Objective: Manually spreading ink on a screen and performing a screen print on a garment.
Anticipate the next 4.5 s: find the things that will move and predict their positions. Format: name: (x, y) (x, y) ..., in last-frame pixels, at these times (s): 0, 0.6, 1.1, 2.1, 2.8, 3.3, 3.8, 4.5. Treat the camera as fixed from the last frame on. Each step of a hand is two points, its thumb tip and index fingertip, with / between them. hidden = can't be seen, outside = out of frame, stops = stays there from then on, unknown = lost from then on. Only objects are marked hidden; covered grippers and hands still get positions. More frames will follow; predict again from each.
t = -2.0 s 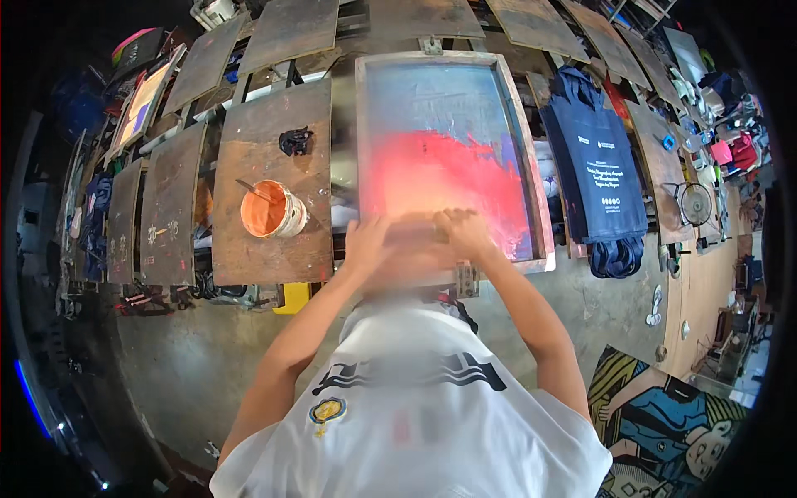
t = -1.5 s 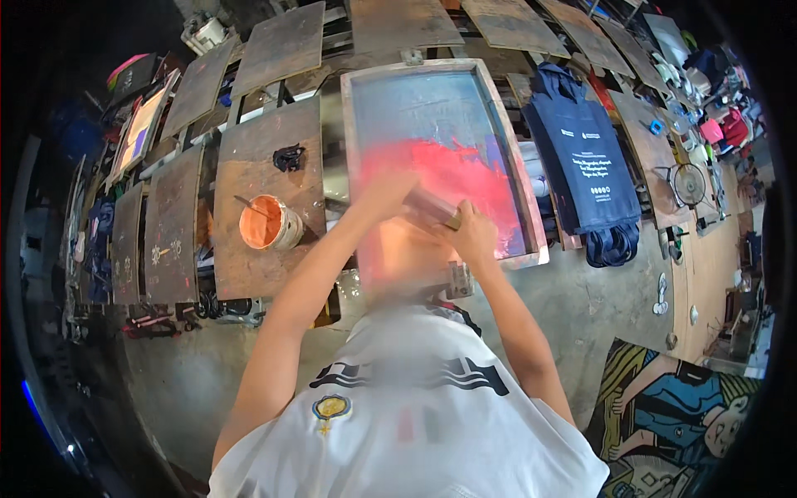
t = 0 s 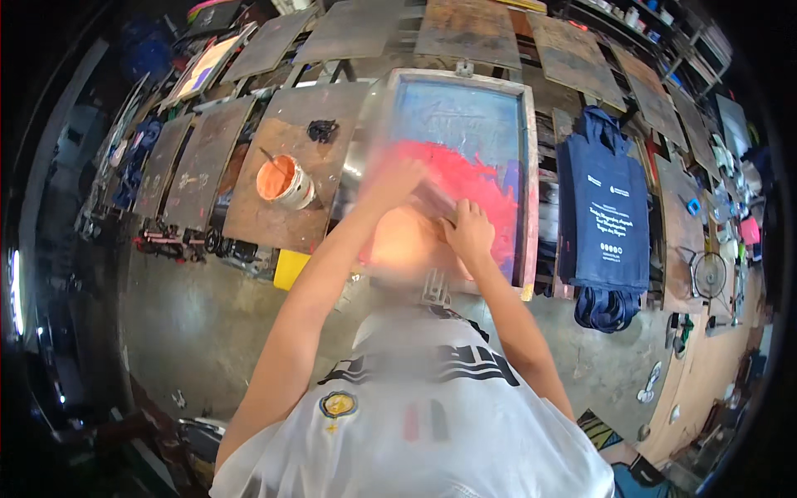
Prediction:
wooden squeegee: (430, 203) (441, 197) (396, 205) (418, 186) (396, 202) (428, 251) (404, 243) (406, 198)
left hand: (417, 197)/(417, 171) (426, 199)/(440, 176) (391, 216)/(379, 191) (409, 192)/(408, 166) (388, 212)/(373, 191) (423, 269)/(408, 259) (388, 256)/(374, 242) (395, 206)/(390, 187)
right hand: (439, 222)/(456, 209) (447, 214)/(470, 210) (410, 213)/(427, 188) (430, 198)/(453, 187) (416, 207)/(423, 194) (451, 239)/(447, 234) (428, 240)/(427, 235) (432, 207)/(439, 203)

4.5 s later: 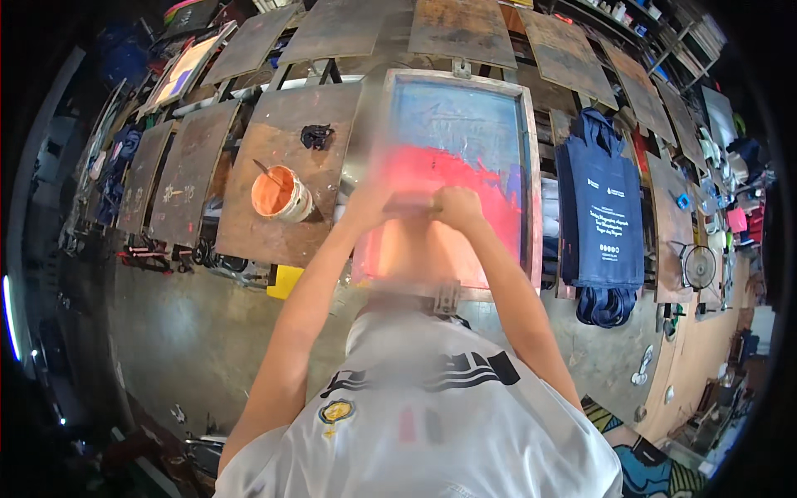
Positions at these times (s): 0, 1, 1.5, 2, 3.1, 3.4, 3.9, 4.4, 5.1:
wooden squeegee: (408, 205) (403, 263) (406, 218) (405, 230) (406, 224) (403, 249) (406, 200) (403, 258) (450, 238)
left hand: (399, 215)/(393, 196) (376, 255)/(382, 245) (385, 220)/(384, 208) (388, 236)/(386, 222) (382, 231)/(391, 214) (387, 260)/(382, 240) (394, 209)/(390, 190) (385, 259)/(384, 246) (452, 217)/(446, 217)
right hand: (435, 213)/(441, 208) (428, 265)/(429, 260) (432, 223)/(434, 222) (435, 234)/(436, 231) (428, 237)/(435, 225) (431, 264)/(435, 250) (429, 211)/(436, 201) (434, 262)/(438, 255) (461, 265)/(446, 242)

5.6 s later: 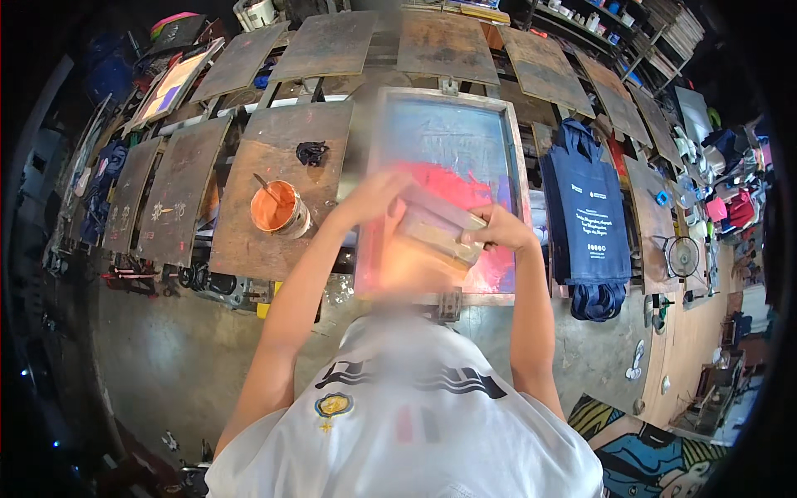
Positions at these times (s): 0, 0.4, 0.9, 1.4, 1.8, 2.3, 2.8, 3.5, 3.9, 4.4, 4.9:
wooden squeegee: (438, 227) (421, 230) (407, 229) (352, 241) (354, 255) (359, 251) (375, 247) (364, 243) (388, 236) (413, 240) (417, 243)
left hand: (411, 185)/(415, 192) (387, 193)/(393, 206) (365, 212)/(372, 218) (338, 228)/(356, 235) (335, 230)/(350, 234) (336, 248)/(347, 252) (341, 231)/(351, 234) (327, 227)/(343, 236) (350, 210)/(361, 220) (421, 204)/(406, 217) (412, 208)/(399, 231)
right hand: (463, 239)/(462, 233) (440, 220)/(449, 233) (425, 232)/(430, 219) (352, 229)/(355, 223) (326, 242)/(327, 240) (285, 219)/(315, 238) (314, 219)/(332, 234) (369, 152)/(368, 169) (376, 203)/(382, 188) (433, 245)/(437, 236) (437, 251)/(438, 239)

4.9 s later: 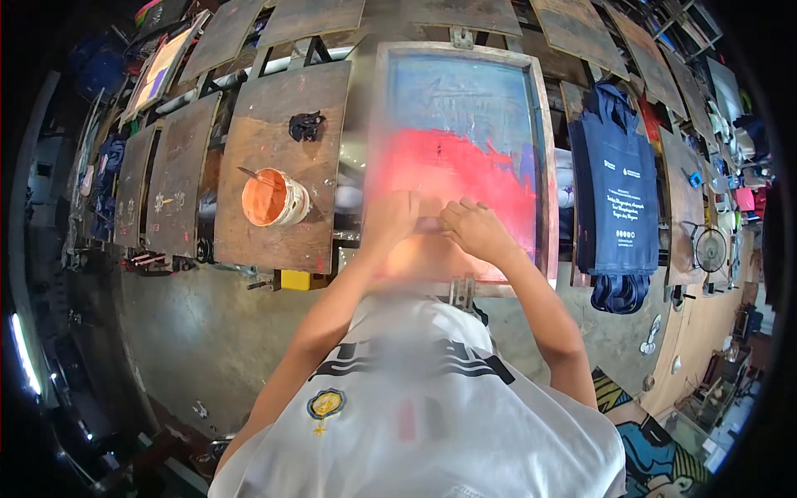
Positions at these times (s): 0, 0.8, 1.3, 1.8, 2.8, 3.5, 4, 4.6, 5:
wooden squeegee: (426, 225) (438, 225) (436, 222) (408, 216) (494, 216) (423, 193) (446, 194) (442, 187) (438, 192)
left hand: (419, 188)/(406, 210) (434, 192)/(417, 209) (435, 221)/(425, 208) (401, 224)/(394, 202) (482, 210)/(496, 198) (413, 191)/(411, 164) (434, 193)/(439, 167) stops
right hand: (449, 234)/(449, 221) (453, 237)/(457, 227) (452, 229)/(456, 218) (431, 221)/(431, 206) (485, 237)/(508, 230) (430, 199)/(443, 179) (452, 215)/(474, 197) (458, 201)/(471, 188) (454, 211)/(472, 193)

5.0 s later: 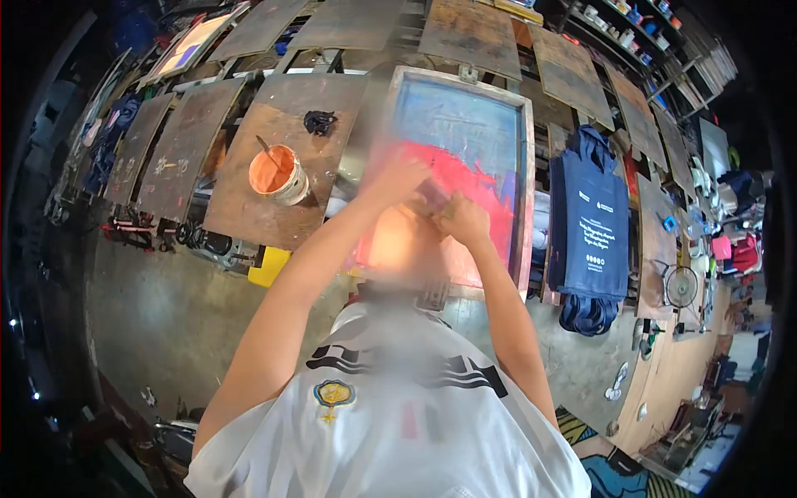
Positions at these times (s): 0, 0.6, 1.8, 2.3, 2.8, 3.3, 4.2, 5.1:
wooden squeegee: (427, 199) (464, 227) (409, 211) (431, 201) (400, 214) (396, 216) (414, 212) (410, 244)
left hand: (421, 200)/(428, 176) (452, 219)/(470, 206) (408, 214)/(405, 188) (423, 203)/(433, 182) (399, 214)/(390, 189) (393, 216)/(383, 193) (401, 215)/(406, 190) (399, 249)/(399, 224)
right hand: (438, 218)/(457, 205) (454, 242)/(478, 240) (424, 224)/(433, 199) (436, 219)/(455, 207) (416, 223)/(421, 198) (415, 222)/(416, 196) (422, 229)/(437, 205) (425, 256)/(435, 234)

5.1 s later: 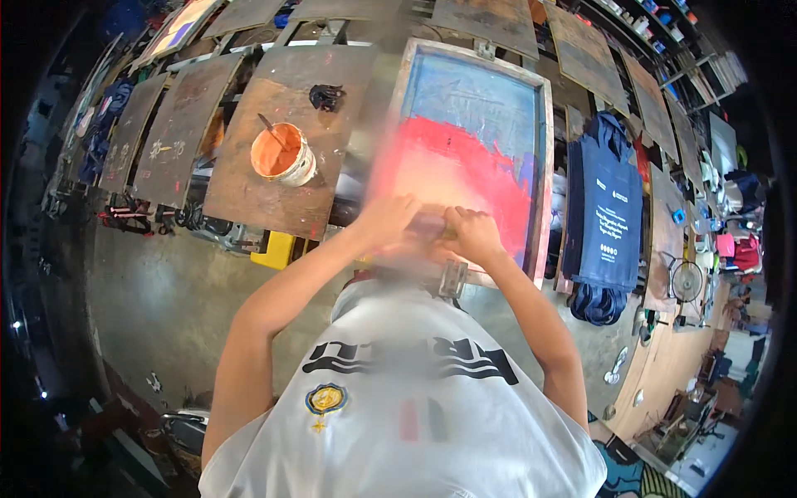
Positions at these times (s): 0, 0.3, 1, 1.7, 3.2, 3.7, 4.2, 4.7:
wooden squeegee: (425, 228) (427, 232) (424, 236) (414, 230) (426, 231) (425, 227) (425, 208) (494, 227)
left hand: (413, 232)/(414, 206) (414, 233)/(415, 211) (408, 239)/(411, 217) (399, 239)/(400, 215) (413, 239)/(415, 214) (411, 236)/(413, 211) (415, 214)/(420, 191) (480, 218)/(503, 210)
right hand: (440, 240)/(451, 218) (441, 244)/(448, 222) (433, 251)/(446, 229) (423, 245)/(437, 229) (438, 250)/(448, 225) (436, 242)/(448, 219) (435, 224)/(450, 213) (483, 238)/(506, 244)

